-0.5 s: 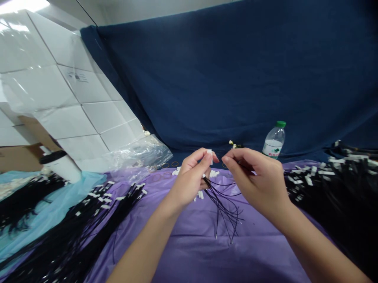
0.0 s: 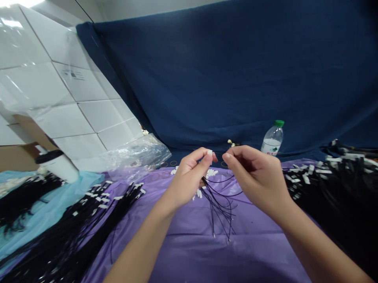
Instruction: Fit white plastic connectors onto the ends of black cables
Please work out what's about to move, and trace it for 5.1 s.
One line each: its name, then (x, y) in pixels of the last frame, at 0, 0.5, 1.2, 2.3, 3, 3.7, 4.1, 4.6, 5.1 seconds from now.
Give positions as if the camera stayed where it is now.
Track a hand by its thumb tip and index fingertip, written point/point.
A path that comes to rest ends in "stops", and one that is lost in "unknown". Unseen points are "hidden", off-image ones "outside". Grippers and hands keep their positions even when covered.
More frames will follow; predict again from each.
white plastic connector: (210, 153) (212, 155) (205, 150) (199, 151) (202, 152) (194, 150) (197, 150) (209, 157) (209, 157)
bunch of thin black cables: (215, 195) (213, 196) (211, 195) (210, 203) (212, 203) (206, 197) (209, 196) (216, 199) (215, 199)
left hand: (214, 152)/(216, 163) (216, 156)/(216, 167) (208, 149)/(209, 161) (200, 147)/(204, 157) (205, 148)/(207, 159) (197, 146)/(200, 156) (200, 146)/(203, 157) (212, 152)/(214, 165) (213, 152)/(215, 165)
right hand: (226, 158)/(225, 164) (225, 159)/(225, 165) (229, 158)/(229, 152) (203, 185)/(202, 192) (207, 175)/(212, 188) (263, 128)/(252, 130) (242, 145)/(239, 141) (226, 157)/(223, 160) (227, 156)/(224, 161)

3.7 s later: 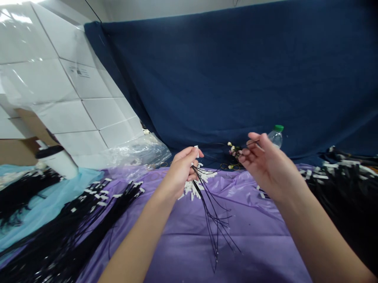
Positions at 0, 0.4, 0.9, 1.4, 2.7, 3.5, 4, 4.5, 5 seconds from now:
white plastic connector: (197, 150) (200, 151) (211, 158) (212, 157) (216, 158) (194, 149) (198, 151) stops
bunch of thin black cables: (207, 197) (210, 195) (217, 198) (217, 199) (217, 200) (211, 195) (213, 198) (210, 196) (208, 194)
left hand: (200, 147)/(202, 157) (203, 147)/(205, 157) (215, 153)/(216, 166) (216, 153)/(217, 166) (219, 157)/(217, 172) (197, 145)/(201, 154) (202, 148)/(205, 156) (203, 148)/(205, 157) (204, 149)/(205, 159)
right hand: (264, 132)/(254, 134) (244, 147)/(241, 143) (229, 158)/(225, 161) (229, 158)/(226, 163) (228, 162)/(225, 165) (211, 185)/(210, 187) (212, 182)/(211, 190) (209, 179)/(206, 185) (212, 176)/(210, 182)

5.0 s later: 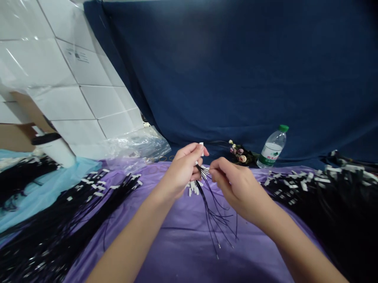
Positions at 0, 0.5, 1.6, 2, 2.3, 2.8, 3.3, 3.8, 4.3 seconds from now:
white plastic connector: (201, 148) (205, 150) (208, 151) (210, 152) (213, 149) (218, 154) (210, 152) (199, 148) (199, 147)
bunch of thin black cables: (209, 191) (213, 191) (213, 188) (213, 188) (215, 192) (216, 194) (213, 192) (208, 189) (206, 188)
left hand: (207, 144)/(207, 156) (210, 146)/(210, 157) (213, 147)/(214, 158) (215, 147)/(216, 158) (218, 150)/(221, 156) (224, 155)/(224, 167) (214, 148)/(215, 160) (203, 143)/(206, 152) (202, 142)/(204, 152)
right hand: (213, 174)/(210, 179) (238, 151)/(228, 153) (232, 157)/(226, 165) (229, 159)/(225, 171) (234, 155)/(239, 167) (227, 155)/(225, 170) (233, 157)/(233, 160) (218, 187)/(211, 190) (220, 183)/(216, 191)

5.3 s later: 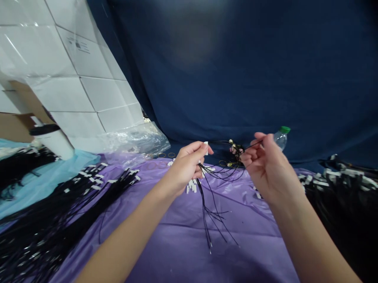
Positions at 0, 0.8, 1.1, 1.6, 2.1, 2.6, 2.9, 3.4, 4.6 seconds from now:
white plastic connector: (206, 146) (208, 149) (209, 149) (209, 150) (216, 154) (192, 137) (185, 134) (192, 138) (215, 149)
bunch of thin black cables: (208, 179) (212, 184) (212, 184) (213, 182) (217, 187) (208, 168) (205, 161) (208, 168) (219, 184)
left hand: (210, 144)/(211, 154) (212, 144)/(214, 155) (213, 145)/(215, 156) (213, 145)/(214, 157) (223, 151)/(220, 166) (196, 133)/(199, 142) (188, 130)/(192, 138) (195, 134)/(199, 142) (221, 146)/(223, 156)
right hand: (271, 133)/(260, 135) (237, 154)/(235, 153) (235, 154)/(233, 153) (237, 155)/(232, 155) (233, 156)/(227, 159) (211, 178)/(204, 185) (219, 155)/(213, 158) (311, 133)/(301, 131) (233, 155)/(231, 157)

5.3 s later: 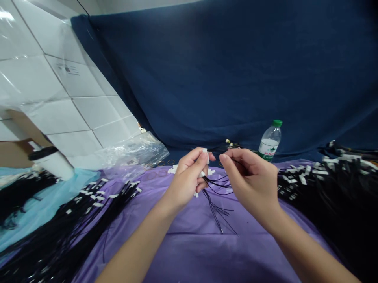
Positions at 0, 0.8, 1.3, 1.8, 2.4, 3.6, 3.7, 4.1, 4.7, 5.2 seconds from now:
white plastic connector: (205, 153) (208, 155) (204, 153) (208, 156) (180, 143) (188, 149) (188, 148) (187, 148) (187, 146) (196, 151)
bunch of thin black cables: (213, 187) (212, 188) (209, 187) (212, 188) (208, 170) (205, 177) (205, 176) (206, 171) (209, 178) (220, 189)
left hand: (210, 150)/(214, 159) (212, 154)/(213, 167) (208, 150)/(211, 162) (209, 151)/(210, 166) (178, 140)/(186, 145) (189, 147)/(193, 153) (188, 145)/(194, 152) (188, 146)/(193, 151) (186, 142)/(192, 150) (195, 145)/(202, 156)
right hand: (224, 158)/(222, 162) (222, 160)/(221, 165) (224, 161)/(219, 155) (226, 161)/(223, 156) (199, 181)/(196, 184) (198, 185)/(198, 193) (199, 183)/(196, 189) (202, 179)/(196, 179) (194, 189)/(182, 182) (196, 191)/(184, 183)

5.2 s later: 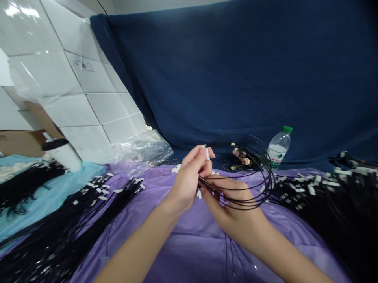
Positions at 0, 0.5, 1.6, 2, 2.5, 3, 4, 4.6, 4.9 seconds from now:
white plastic connector: (207, 153) (209, 153) (211, 156) (209, 155) (174, 138) (149, 131) (186, 142) (207, 154) (209, 155)
bunch of thin black cables: (230, 193) (231, 196) (228, 201) (227, 199) (190, 176) (163, 176) (198, 177) (216, 188) (216, 188)
left hand: (207, 147)/(213, 157) (209, 148)/(215, 159) (212, 152)/(216, 162) (209, 151)/(214, 161) (173, 133)/(179, 141) (147, 127)/(154, 134) (187, 138)/(193, 147) (207, 147)/(215, 160) (209, 149)/(216, 162)
right hand: (205, 192)/(194, 184) (200, 188)/(200, 187) (200, 192)/(204, 199) (198, 194)/(206, 203) (201, 222)/(203, 219) (209, 209)/(207, 224) (265, 161)/(257, 162) (233, 167)/(226, 166) (235, 168)/(227, 166)

